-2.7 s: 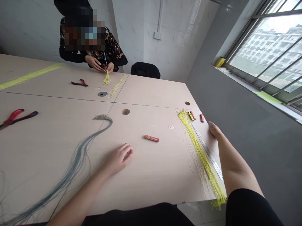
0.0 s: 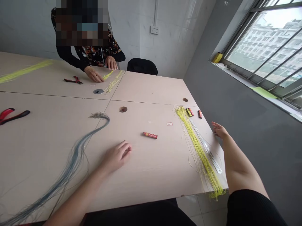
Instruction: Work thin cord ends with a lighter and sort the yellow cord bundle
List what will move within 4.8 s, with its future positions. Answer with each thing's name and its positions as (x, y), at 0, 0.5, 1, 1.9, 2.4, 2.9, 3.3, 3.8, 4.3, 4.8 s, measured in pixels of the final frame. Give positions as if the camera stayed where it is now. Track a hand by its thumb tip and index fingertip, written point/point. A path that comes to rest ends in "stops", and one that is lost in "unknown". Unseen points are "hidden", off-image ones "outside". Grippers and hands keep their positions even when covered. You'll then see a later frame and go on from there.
right hand: (211, 128)/(208, 122) (204, 132)/(203, 131) (210, 129)/(211, 134) (200, 162)/(197, 149) (227, 146)/(224, 143) unknown

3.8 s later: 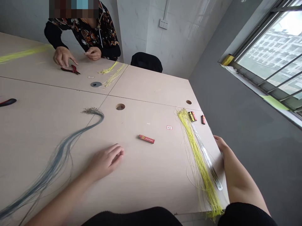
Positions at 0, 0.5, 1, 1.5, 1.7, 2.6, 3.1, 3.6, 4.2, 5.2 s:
yellow cord bundle: (198, 156) (198, 156) (198, 156) (198, 156) (198, 156) (198, 156) (198, 156) (198, 156) (197, 149) (197, 148)
left hand: (121, 155)/(120, 159) (121, 156)/(120, 159) (120, 159)/(119, 160) (131, 163)/(137, 161) (165, 171)/(175, 165) (184, 157)/(184, 161) (187, 173)/(196, 162) (181, 164)/(185, 163) (180, 165)/(182, 167) (179, 166)/(181, 168)
right hand: (208, 136)/(209, 139) (237, 167)/(239, 172) (194, 155)/(188, 154) (175, 181)/(175, 170) (173, 178)/(177, 171) outside (227, 184)/(224, 182) (202, 143)/(200, 144) (191, 142)/(191, 144) (195, 146)/(193, 143)

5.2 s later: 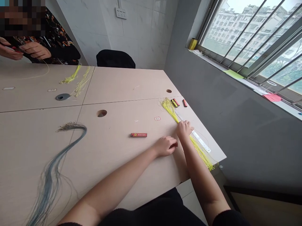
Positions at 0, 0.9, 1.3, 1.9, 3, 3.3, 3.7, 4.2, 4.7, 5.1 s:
left hand: (174, 147)/(175, 148) (174, 148)/(176, 148) (174, 148)/(176, 148) (174, 148)/(176, 149) (169, 134)/(171, 130) (167, 122)/(168, 121) (166, 121)/(166, 121) (181, 154)/(179, 153) (188, 186)/(185, 183) (185, 185)/(185, 184)
right hand: (183, 127)/(180, 125) (175, 126)/(178, 126) unknown

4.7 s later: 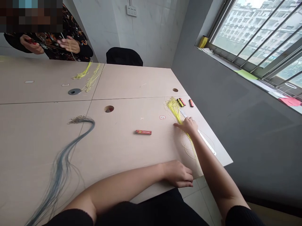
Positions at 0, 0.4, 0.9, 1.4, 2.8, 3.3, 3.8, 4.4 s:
yellow cord bundle: (187, 130) (188, 128) (188, 130) (190, 127) (189, 127) (191, 127) (201, 113) (219, 89)
right hand: (175, 122)/(184, 122) (183, 124)/(182, 123) (183, 124)/(181, 125) (186, 122)/(184, 123) (185, 123)/(184, 121) (185, 119)/(185, 119) unknown

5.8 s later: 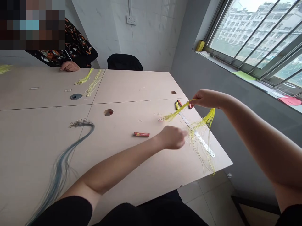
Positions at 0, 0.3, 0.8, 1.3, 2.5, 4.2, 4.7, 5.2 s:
yellow cord bundle: (204, 102) (199, 106) (194, 111) (186, 109) (165, 95) (157, 99) (152, 97) (154, 99)
left hand: (177, 138)/(180, 137) (181, 164)/(184, 163) (184, 121)/(181, 117) (181, 110)/(181, 116) (134, 91)/(134, 96) (139, 98)/(140, 98) (139, 100)/(140, 98) (139, 91)/(136, 84)
right hand: (187, 105)/(192, 110) (185, 108)/(189, 114) (182, 111)/(185, 117) (181, 111)/(187, 116) (182, 98)/(190, 101) (181, 94)/(183, 98) (177, 93)/(177, 97) unknown

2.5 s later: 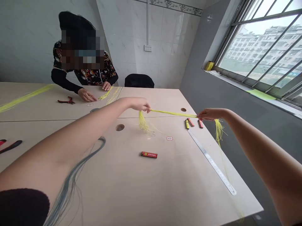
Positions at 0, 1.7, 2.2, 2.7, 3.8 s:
yellow cord bundle: (176, 114) (167, 115) (163, 114) (165, 116) (165, 116)
left hand: (147, 110)/(146, 114) (150, 114)/(151, 115) (150, 117)/(151, 114) (151, 109)/(149, 102) (111, 200)/(117, 188)
right hand: (194, 118)/(203, 122) (192, 112)/(194, 116) (188, 112)/(188, 115) unknown

